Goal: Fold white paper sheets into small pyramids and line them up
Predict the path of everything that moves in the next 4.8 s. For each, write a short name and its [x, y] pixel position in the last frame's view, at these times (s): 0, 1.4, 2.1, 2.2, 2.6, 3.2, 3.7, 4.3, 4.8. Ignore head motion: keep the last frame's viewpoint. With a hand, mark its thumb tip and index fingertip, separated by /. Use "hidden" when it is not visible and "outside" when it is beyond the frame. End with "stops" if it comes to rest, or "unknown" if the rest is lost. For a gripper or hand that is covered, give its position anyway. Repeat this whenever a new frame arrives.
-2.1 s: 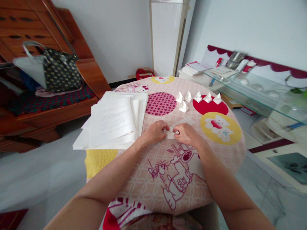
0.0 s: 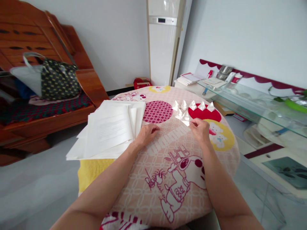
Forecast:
white paper sheet with printed text: [110, 129] [110, 129] [110, 129] [110, 129] [110, 129] [110, 129] [111, 128] [119, 126] [155, 132]
left hand: [156, 131]/[160, 130] [156, 132]/[160, 133] [156, 132]/[160, 131] [156, 131]/[160, 131] [154, 127]/[158, 127] [133, 135]/[133, 130] [132, 136]/[133, 132] [139, 132]/[140, 133] [164, 138]/[163, 142]
right hand: [191, 124]/[188, 125] [192, 117]/[190, 117] [168, 135]/[169, 139] [167, 134]/[168, 138] [167, 133]/[166, 135] [168, 135]/[167, 137] [169, 135]/[167, 137] [168, 136]/[166, 136] [173, 137]/[166, 137]

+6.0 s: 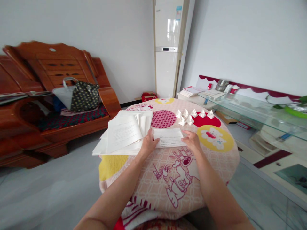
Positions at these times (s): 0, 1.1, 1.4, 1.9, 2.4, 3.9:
left hand: [156, 139]/[152, 129] [156, 138]/[153, 129] [156, 138]/[153, 129] [155, 138]/[153, 130] [156, 138]/[153, 130] [168, 145]/[169, 136]
right hand: [182, 139]/[181, 132] [182, 137]/[180, 134] [183, 137]/[180, 135] [182, 137]/[180, 135] [182, 137]/[180, 135] [181, 131]/[178, 130]

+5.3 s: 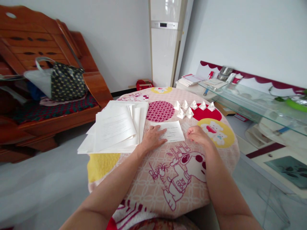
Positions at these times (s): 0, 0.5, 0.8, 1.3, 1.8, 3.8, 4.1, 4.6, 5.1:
left hand: [165, 139]/[166, 130] [166, 140]/[165, 130] [158, 141]/[160, 130] [147, 141]/[158, 132] [149, 133]/[158, 130] [160, 127]/[160, 136] unknown
right hand: [187, 137]/[186, 137] [172, 139]/[170, 137] [172, 139]/[170, 137] [171, 140]/[169, 137] [162, 141]/[160, 143] [176, 136]/[178, 139] [176, 133]/[176, 135] [176, 135]/[173, 131] [175, 134]/[172, 131]

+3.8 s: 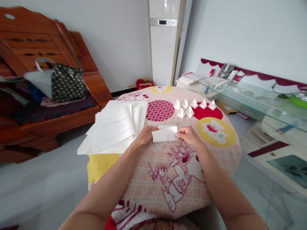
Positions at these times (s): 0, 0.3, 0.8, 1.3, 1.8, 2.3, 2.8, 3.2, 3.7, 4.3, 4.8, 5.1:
right hand: [176, 135]/[179, 139] [176, 132]/[176, 135] [176, 134]/[174, 131] [176, 133]/[173, 131] [176, 132]/[172, 129] [176, 132]/[173, 129] [176, 132]/[173, 129] [176, 132]/[173, 131] [176, 132]/[173, 129] [169, 136]/[167, 139] [169, 139]/[167, 139] [177, 139]/[176, 140]

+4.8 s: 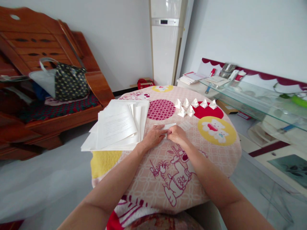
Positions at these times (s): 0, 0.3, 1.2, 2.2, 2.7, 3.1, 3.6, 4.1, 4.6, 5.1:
white paper sheet with printed text: [167, 129] [167, 131] [167, 131] [168, 130] [169, 135] [173, 132] [173, 129] [173, 137] [170, 136] [171, 134]
left hand: [162, 135]/[169, 132] [163, 135]/[169, 131] [158, 137]/[167, 131] [162, 136]/[167, 129] [163, 132]/[166, 132] [165, 132]/[166, 134] [160, 138]/[166, 138] [161, 141]/[163, 144] stops
right hand: [169, 137]/[168, 138] [178, 137]/[177, 138] [172, 136]/[171, 136] [177, 130]/[176, 133] [175, 126]/[175, 132] [179, 124]/[180, 126] [185, 125]/[184, 123] [188, 137]/[180, 133] [175, 133]/[173, 136] [174, 141]/[172, 146]

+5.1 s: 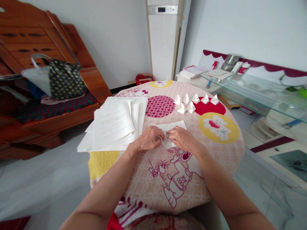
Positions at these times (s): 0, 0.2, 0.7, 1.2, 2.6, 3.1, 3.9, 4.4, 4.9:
left hand: [159, 140]/[163, 142] [162, 136]/[163, 138] [166, 133]/[165, 133] [166, 132]/[165, 131] [166, 135]/[169, 134] [159, 133]/[169, 134] [162, 136]/[169, 134] [162, 136]/[169, 134] [160, 136]/[167, 132]
right hand: [173, 139]/[172, 144] [173, 142]/[172, 145] [177, 148]/[173, 150] [177, 149]/[175, 152] [175, 149]/[175, 153] [175, 148]/[176, 153] [171, 141]/[170, 147] [177, 146]/[175, 152] [174, 144]/[170, 149]

